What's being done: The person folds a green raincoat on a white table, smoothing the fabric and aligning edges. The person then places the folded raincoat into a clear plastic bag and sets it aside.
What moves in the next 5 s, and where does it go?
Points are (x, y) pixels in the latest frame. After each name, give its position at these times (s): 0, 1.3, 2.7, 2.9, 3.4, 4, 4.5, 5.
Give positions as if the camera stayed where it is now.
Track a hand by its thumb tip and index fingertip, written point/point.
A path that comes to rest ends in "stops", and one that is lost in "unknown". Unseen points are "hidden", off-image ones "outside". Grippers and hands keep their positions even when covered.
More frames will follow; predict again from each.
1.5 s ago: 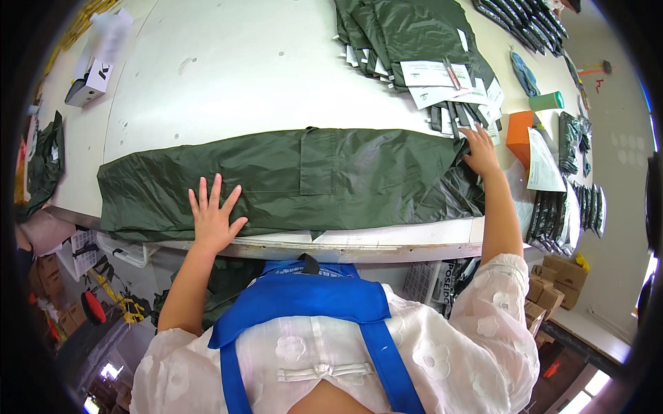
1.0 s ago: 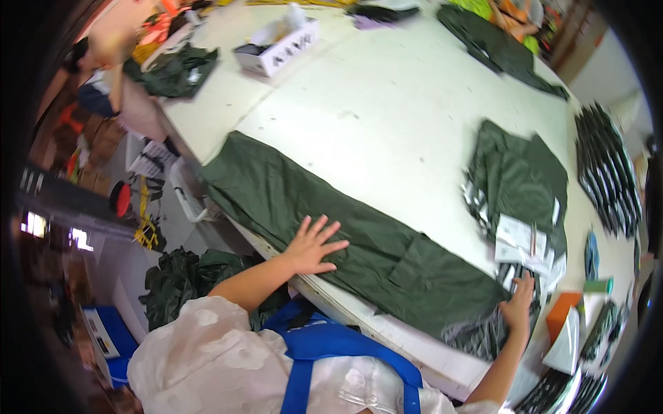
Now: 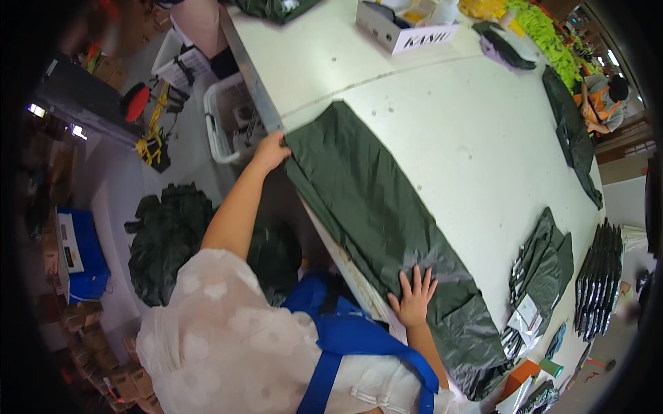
dark green raincoat garment: (394, 228) (398, 233) (389, 238) (427, 244) (423, 241) (397, 239) (389, 240) (421, 231)
left hand: (287, 151)/(286, 137) (293, 150)/(298, 142) (352, 239)/(359, 200) (355, 240)/(363, 206) (346, 189)/(347, 172) (317, 200)/(325, 179) (324, 198)/(345, 189) (406, 288)/(421, 275)
right hand: (389, 296)/(401, 274) (341, 194)/(345, 171) (398, 176)/(414, 175) (393, 171)/(413, 157) (362, 159)/(368, 178) (402, 164)/(414, 159) (385, 154)/(397, 150) (351, 158)/(356, 162)

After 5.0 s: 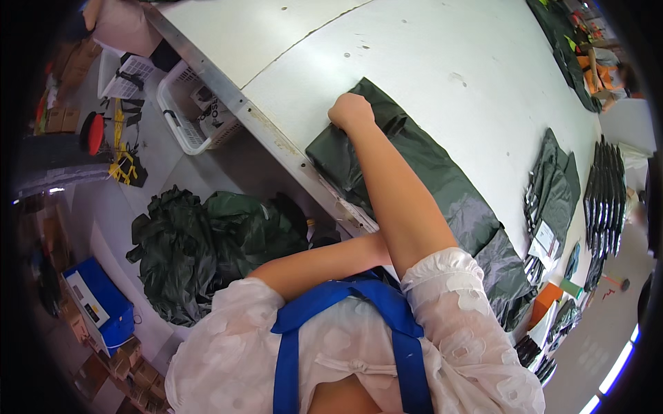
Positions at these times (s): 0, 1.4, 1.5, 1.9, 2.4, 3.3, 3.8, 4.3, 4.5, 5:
dark green raincoat garment: (430, 176) (492, 272) (492, 272) (484, 271) (485, 272) (479, 276) (504, 289) stops
left hand: (430, 245)/(441, 227) (461, 244)/(462, 225) (464, 242)/(465, 223) (453, 238)/(455, 219) (501, 212)/(511, 195) (473, 251)/(488, 230) (442, 263)/(468, 249) (446, 271)/(469, 253) (449, 275)/(472, 261) (464, 304)/(487, 293)
right hand: (337, 111)/(343, 114) (515, 304)/(511, 299) (513, 305)/(509, 301) (504, 308)/(503, 308) (508, 309)/(505, 311) (506, 308)/(501, 310) (498, 300)/(510, 297) (485, 312)/(498, 314) (487, 313)/(500, 316) (489, 307)/(503, 307)

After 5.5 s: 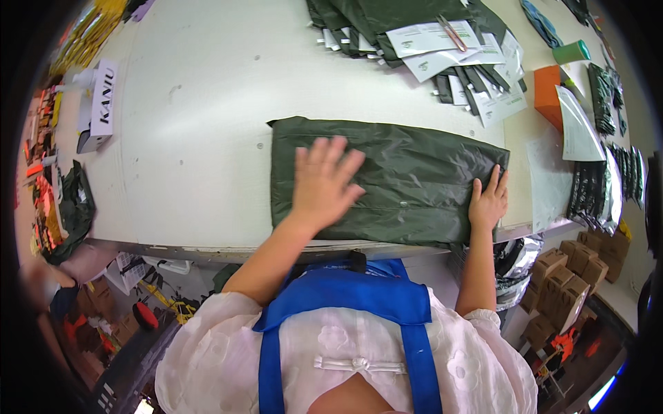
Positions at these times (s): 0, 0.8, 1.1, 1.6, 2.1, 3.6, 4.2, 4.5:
dark green raincoat garment: (385, 181) (377, 199) (467, 187) (466, 198) (458, 196) (382, 173) (372, 179) (371, 179)
left hand: (354, 189)/(354, 153) (292, 191)/(276, 164) (456, 246)/(458, 184) (415, 205)/(401, 154) (409, 192)/(398, 142) (346, 195)/(352, 181) (357, 253)/(347, 230) (354, 240)/(353, 233)
right hand: (476, 180)/(498, 166) (402, 187)/(411, 163) (437, 184)/(424, 162) (435, 182)/(427, 160) (421, 254)/(418, 235) (439, 163)/(430, 159) (427, 167)/(425, 162) (429, 165)/(426, 160)

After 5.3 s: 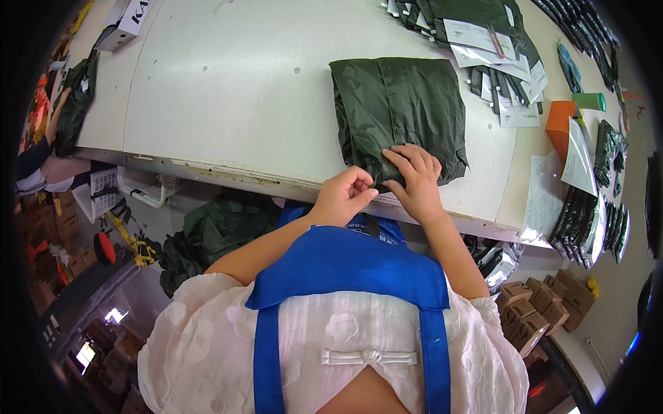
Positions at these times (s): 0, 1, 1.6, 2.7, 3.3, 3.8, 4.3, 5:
dark green raincoat garment: (399, 122) (398, 125) (387, 127) (357, 142) (324, 171) (351, 168) (378, 150) (379, 99)
green fabric pouch with white label: hidden hidden hidden hidden hidden hidden outside (265, 85)
left hand: (372, 195)/(369, 186) (351, 188)/(344, 179) (390, 188)/(387, 148) (366, 170)/(374, 172) (304, 151)/(314, 129) (328, 117)/(347, 105) outside (261, 146)/(254, 139)
right hand: (388, 184)/(389, 155) (468, 161)/(469, 156) (433, 127)/(447, 130) (371, 205)/(385, 138) (371, 207)/(360, 164) (395, 209)/(397, 174) (411, 195)/(418, 166) (403, 137)/(414, 110)

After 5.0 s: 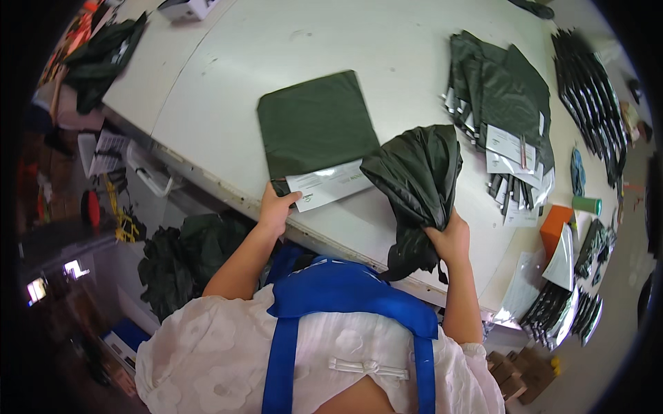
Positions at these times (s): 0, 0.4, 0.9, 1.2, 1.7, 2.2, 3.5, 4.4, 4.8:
dark green raincoat garment: (416, 186) (401, 182) (397, 193) (346, 240) (382, 223) (368, 232) (378, 223) (371, 234) (365, 225)
green fabric pouch with white label: (318, 135) (330, 160) (326, 153) (336, 148) (339, 145) (330, 138) (394, 160) (387, 165) (379, 158)
left hand: (299, 193)/(292, 181) (302, 211)/(285, 194) (305, 201)/(310, 193) (313, 185)/(324, 174) (343, 217)/(347, 203) (384, 182)/(386, 173) (363, 212)/(366, 192) (369, 221)/(361, 177) (354, 229)/(348, 183)
right hand: (426, 226)/(441, 204) (410, 210)/(425, 190) (414, 229)/(422, 203) (391, 256)/(388, 230) (392, 222)/(403, 205) (376, 220)/(392, 187) (416, 194)/(420, 185) (369, 185)/(376, 161) (366, 168)/(377, 144)

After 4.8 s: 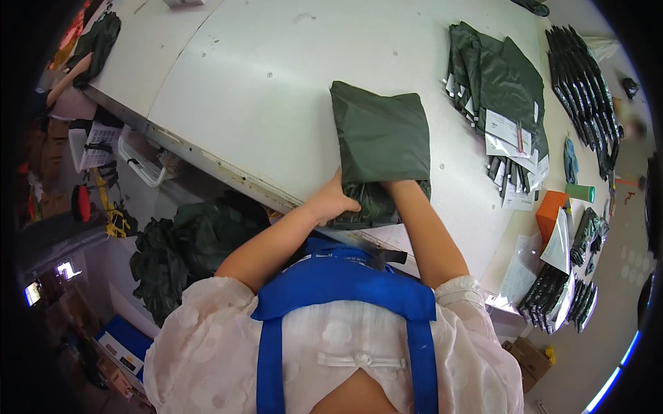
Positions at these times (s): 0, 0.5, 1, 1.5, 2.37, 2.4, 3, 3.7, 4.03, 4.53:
dark green raincoat garment: (370, 204) (371, 216) (371, 212) (373, 216) (377, 223) (377, 223) (371, 231) (381, 180) (395, 191) (393, 212)
green fabric pouch with white label: (383, 137) (395, 149) (393, 141) (393, 146) (396, 156) (396, 156) (382, 166) (404, 231) (404, 241) (417, 249)
left hand: (360, 207)/(352, 163) (353, 218)/(360, 169) (356, 217)/(357, 171) (356, 219)/(357, 169) (364, 224)/(355, 173) (365, 224)/(356, 173) (340, 225)/(349, 195) (375, 171)/(371, 157) (387, 177)/(386, 163) (393, 200)/(404, 191)

